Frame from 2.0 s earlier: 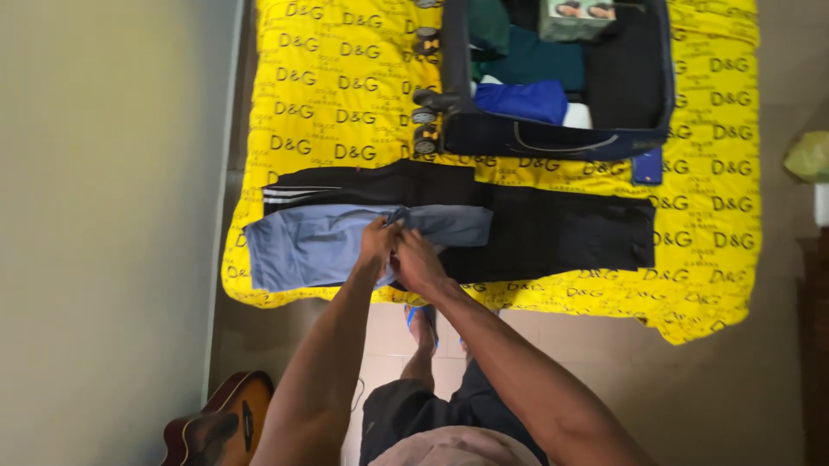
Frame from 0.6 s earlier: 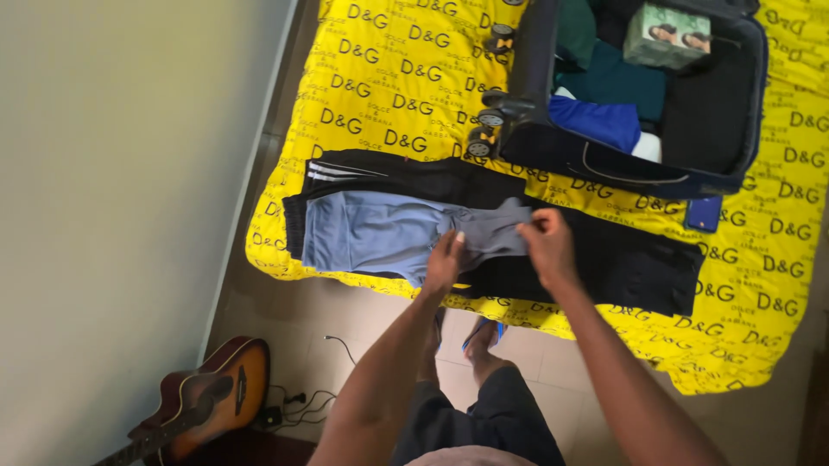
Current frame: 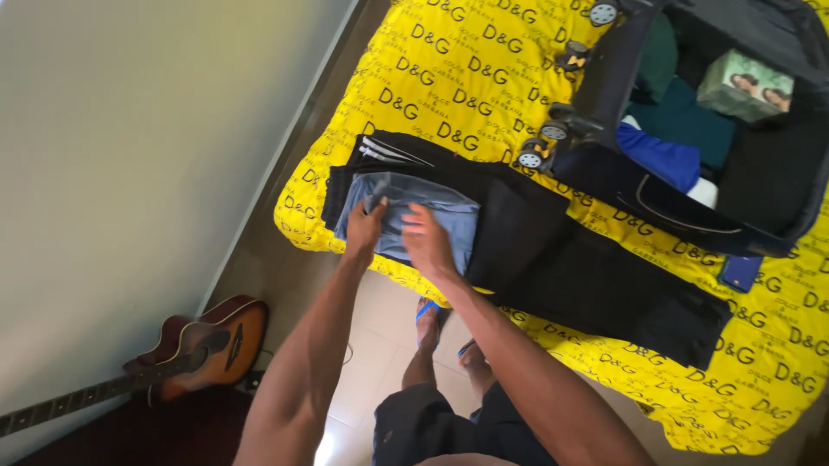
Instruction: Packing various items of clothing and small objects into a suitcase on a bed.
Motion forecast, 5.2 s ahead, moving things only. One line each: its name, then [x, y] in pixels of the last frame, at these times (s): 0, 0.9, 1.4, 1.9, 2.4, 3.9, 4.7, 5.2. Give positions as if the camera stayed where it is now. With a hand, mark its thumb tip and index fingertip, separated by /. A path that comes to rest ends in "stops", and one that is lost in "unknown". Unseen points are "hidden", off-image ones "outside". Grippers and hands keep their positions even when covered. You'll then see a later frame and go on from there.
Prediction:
blue-grey trousers: [412, 220] [472, 241] [459, 232] [439, 228] [442, 225] [716, 266] [788, 153] [779, 150]
left hand: [387, 201]/[387, 200] [457, 235]/[445, 207] [468, 234]/[472, 230] [403, 238]/[398, 221] [432, 232]/[417, 208] [732, 215]/[750, 242] [780, 165]/[785, 116] [779, 177]/[798, 125]
right hand: [402, 235]/[409, 207] [525, 249]/[530, 252] [469, 231]/[480, 233] [438, 223]/[432, 204] [449, 227]/[459, 240] [815, 260]/[770, 247] outside/[807, 143] outside

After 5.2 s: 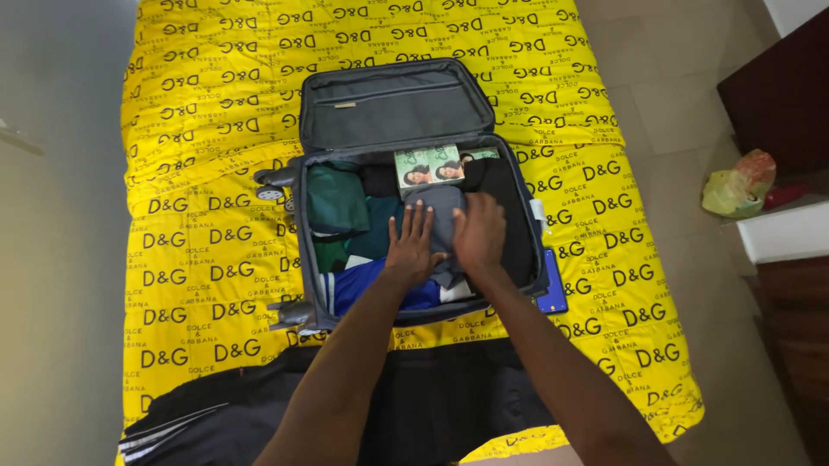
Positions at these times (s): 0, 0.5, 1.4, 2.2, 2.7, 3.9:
plain black sweatpants: [414, 408] [414, 408] [414, 408] [336, 438] [343, 448] [346, 448]
left hand: [448, 253]/[430, 208] [446, 262]/[424, 217] [428, 381]/[419, 328] outside/[454, 446] outside/[465, 447] [480, 445]/[480, 452]
right hand: [456, 211]/[469, 191] [436, 234]/[448, 202] [479, 332]/[503, 304] [535, 445]/[551, 430] [523, 455]/[534, 453] [504, 446]/[496, 438]

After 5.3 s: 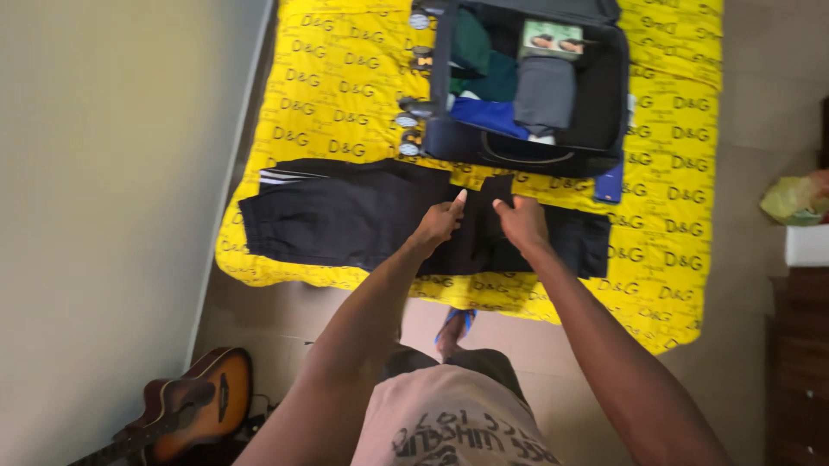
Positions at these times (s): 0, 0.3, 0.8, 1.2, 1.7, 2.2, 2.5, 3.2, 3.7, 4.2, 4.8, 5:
plain black sweatpants: [389, 227] [351, 220] [361, 225] [365, 223] [358, 222] [291, 208] [300, 216] [301, 219] [338, 204] [364, 213] [352, 212] [354, 212]
left hand: [463, 194]/[458, 208] [416, 191]/[417, 197] [373, 210]/[369, 209] [377, 236]/[365, 215] [375, 233]/[365, 220] [290, 180]/[314, 194] [259, 197]/[264, 202] [242, 209]/[217, 193] [313, 211]/[301, 189] [365, 204]/[379, 206] [328, 208]/[317, 213] [324, 208]/[312, 215]
right hand: [495, 201]/[511, 217] [408, 205]/[413, 209] [428, 257]/[441, 252] [451, 237]/[466, 239] [439, 225]/[459, 225] [303, 204]/[314, 194] [251, 225]/[261, 209] [331, 216]/[363, 213] [362, 195]/[378, 191] [364, 210]/[385, 207] [354, 220]/[369, 211] [356, 220]/[380, 218]

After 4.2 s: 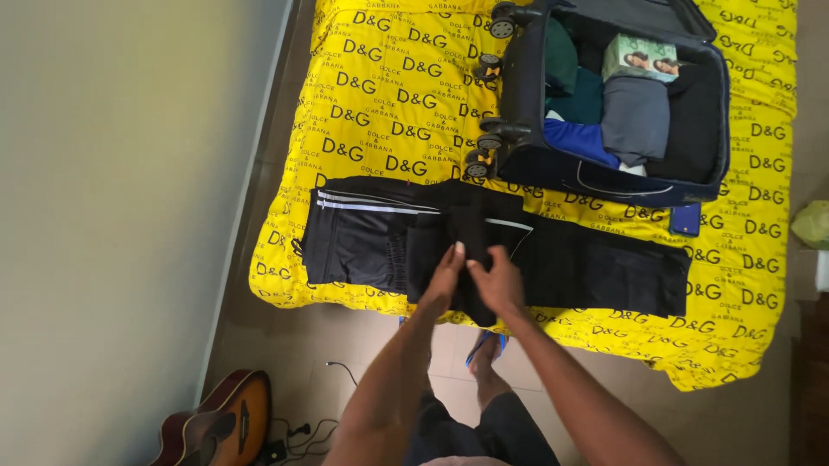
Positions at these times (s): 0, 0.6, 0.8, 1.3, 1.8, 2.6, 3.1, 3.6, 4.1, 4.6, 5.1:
plain black sweatpants: [456, 256] [431, 250] [431, 248] [400, 255] [403, 237] [530, 217] [649, 184] [667, 81] [603, 50] [591, 56] [596, 57]
left hand: [458, 246]/[464, 243] [411, 249]/[394, 253] [407, 249]/[390, 256] [378, 240]/[374, 243] [384, 233]/[408, 207] [547, 178]/[570, 171] [625, 133]/[628, 151] [645, 61]/[607, 53] [605, 52]/[599, 12] [592, 38]/[583, 4] [589, 39]/[586, 7]
right hand: [470, 259]/[488, 252] [440, 261]/[453, 249] [438, 260]/[458, 253] [400, 264]/[410, 246] [377, 265]/[404, 214] [579, 203]/[633, 164] [713, 175]/[688, 166] [691, 66]/[696, 68] [614, 29]/[613, 38] [634, 20]/[644, 34] [613, 48]/[636, 28]

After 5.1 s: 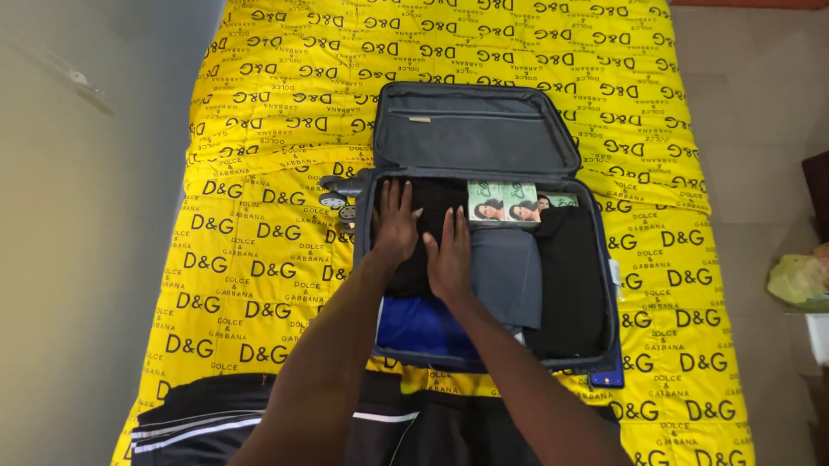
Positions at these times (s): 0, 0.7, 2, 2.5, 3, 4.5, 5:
left hand: [420, 211]/[408, 182] [409, 244]/[398, 217] [414, 300]/[393, 269] [416, 270]/[397, 237] [417, 261]/[404, 226] [577, 343]/[568, 297] [576, 340]/[566, 294]
right hand: [427, 235]/[451, 208] [409, 226]/[415, 199] [428, 278]/[433, 243] [415, 244]/[432, 216] [404, 227]/[412, 197] [553, 223]/[561, 226] [547, 244]/[551, 221]

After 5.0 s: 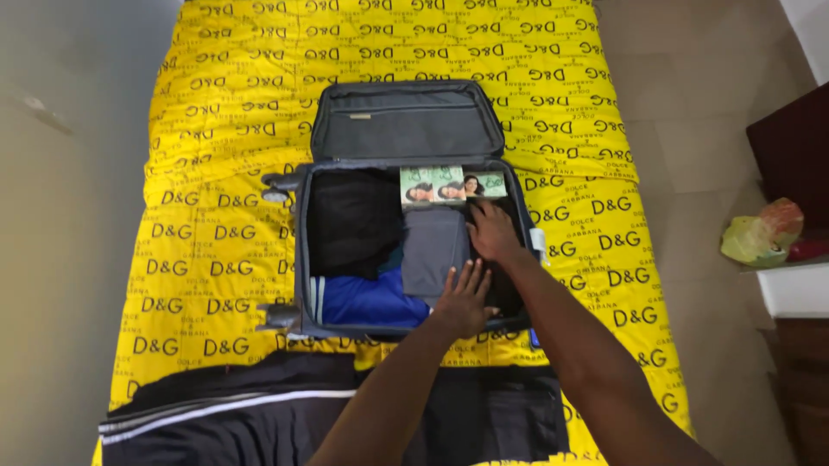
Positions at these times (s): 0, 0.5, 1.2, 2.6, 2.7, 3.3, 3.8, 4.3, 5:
black track pants with white stripes: [339, 414] [339, 414] [339, 414] [339, 414] [339, 414] [335, 440] [342, 432] [343, 429] [351, 443]
left hand: [496, 311]/[487, 270] [450, 335]/[439, 299] [288, 434]/[275, 388] outside/[469, 463] outside/[478, 462] [533, 458]/[508, 437] [452, 427]/[447, 426] [481, 432]/[475, 454] [554, 443]/[534, 434]
right hand: [469, 226]/[471, 205] [478, 277]/[482, 267] [395, 425]/[402, 417] [543, 460]/[554, 452] [553, 448]/[570, 441] [532, 443]/[534, 435] [551, 447]/[561, 445] [546, 428]/[555, 431] outside

